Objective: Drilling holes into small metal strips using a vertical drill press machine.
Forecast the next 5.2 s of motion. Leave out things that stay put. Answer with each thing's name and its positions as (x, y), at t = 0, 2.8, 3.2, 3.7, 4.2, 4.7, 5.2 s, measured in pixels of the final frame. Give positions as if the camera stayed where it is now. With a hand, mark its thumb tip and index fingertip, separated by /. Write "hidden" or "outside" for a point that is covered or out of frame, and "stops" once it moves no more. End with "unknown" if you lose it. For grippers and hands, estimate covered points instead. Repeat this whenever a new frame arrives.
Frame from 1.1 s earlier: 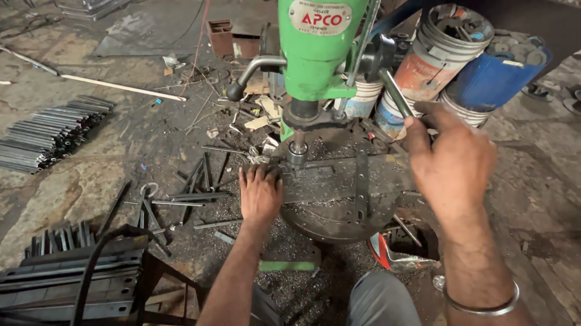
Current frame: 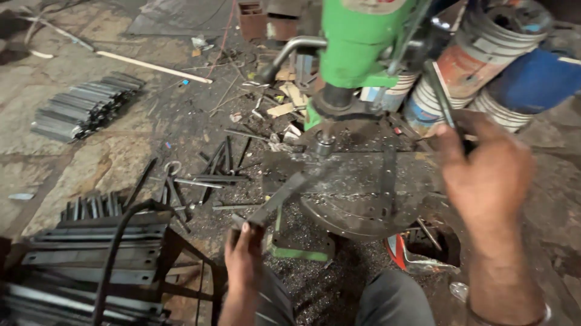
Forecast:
drill press feed lever: (447, 107) hidden (454, 100) (458, 99) (456, 91) (461, 93) (464, 93)
bunch of flat metal strips: hidden outside (143, 319) (252, 264) (382, 165) (372, 190) (372, 190)
left hand: (249, 225)/(251, 224) outside unknown

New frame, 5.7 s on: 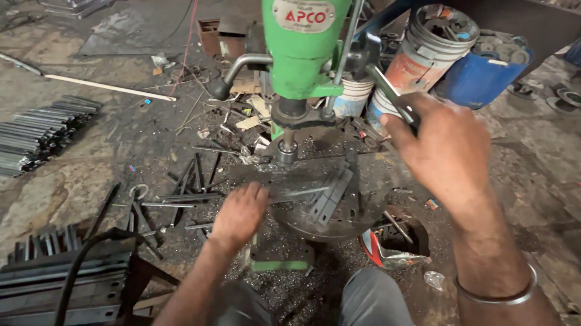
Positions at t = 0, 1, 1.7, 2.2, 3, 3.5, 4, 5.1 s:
drill press feed lever: (394, 98) (386, 106) (384, 112) (381, 108) (390, 113) (397, 109) (391, 108) (384, 113)
flat metal strip: (290, 194) (263, 176) (263, 174) (263, 174) (265, 175) (250, 179) (259, 176) (264, 176)
left hand: (261, 204)/(260, 196) (254, 179)/(245, 170) (262, 181)/(252, 175) (264, 180)/(254, 170) (263, 182)/(257, 173) (231, 184)/(231, 172) (252, 181)/(255, 170) (264, 181)/(257, 173)
right hand: (384, 118)/(402, 104) (375, 130)/(395, 113) (374, 136)/(394, 116) (374, 132)/(389, 116) (384, 137)/(398, 122) (387, 133)/(405, 116) (380, 131)/(398, 113) (376, 140)/(394, 114)

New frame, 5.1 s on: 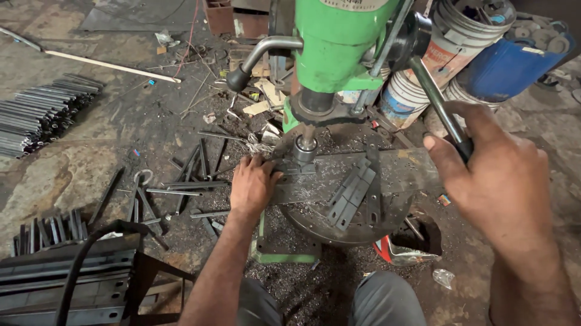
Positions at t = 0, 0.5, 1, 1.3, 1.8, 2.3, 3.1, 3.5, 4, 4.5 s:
drill press feed lever: (440, 107) (441, 104) (431, 112) (429, 112) (426, 111) (415, 116) (410, 117) stops
left hand: (281, 175)/(273, 165) (280, 173)/(271, 166) (280, 175)/(272, 164) (281, 175)/(272, 163) (252, 163)/(250, 156) (262, 170)/(257, 165) (257, 168)/(251, 161) stops
right hand: (429, 138)/(452, 108) (432, 137)/(454, 106) (428, 150)/(446, 118) (427, 148)/(444, 117) (414, 154)/(426, 155) (404, 158)/(415, 148) (400, 156)/(412, 151) (399, 155)/(411, 146) stops

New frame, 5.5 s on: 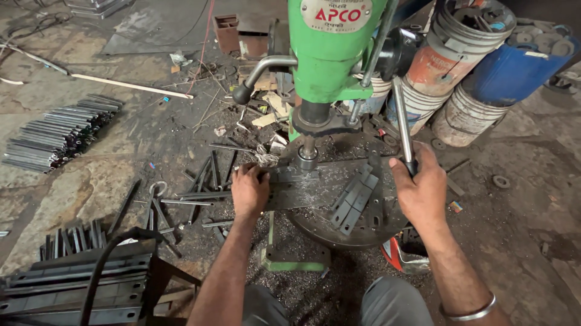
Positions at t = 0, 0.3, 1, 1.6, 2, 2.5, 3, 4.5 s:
drill press feed lever: (404, 125) (403, 125) (397, 125) (423, 108) (440, 105) (435, 105) (428, 102) (432, 113)
flat metal strip: (284, 176) (284, 176) (283, 175) (282, 174) (294, 190) (292, 189) (290, 182) (290, 185)
left hand: (267, 175)/(262, 170) (267, 175)/(261, 170) (266, 174)/(261, 172) (269, 174)/(261, 168) (289, 196)/(281, 184) (282, 186)/(284, 184) (283, 177)/(278, 169) (284, 191)/(276, 176)
right hand: (394, 160)/(406, 149) (393, 159)/(405, 148) (387, 157)/(399, 149) (438, 135)/(459, 100) (450, 113)/(457, 91) (448, 119)/(454, 98) (439, 127)/(448, 109) (439, 129)/(450, 114)

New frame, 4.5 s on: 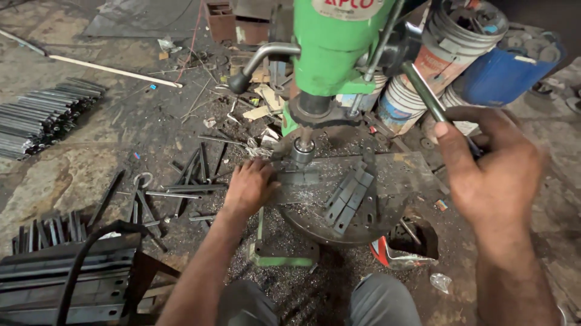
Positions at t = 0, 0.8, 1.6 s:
flat metal strip: (285, 178) (287, 168) (307, 170)
left hand: (278, 184)/(271, 169) (279, 175)/(273, 165) (294, 178)/(274, 163)

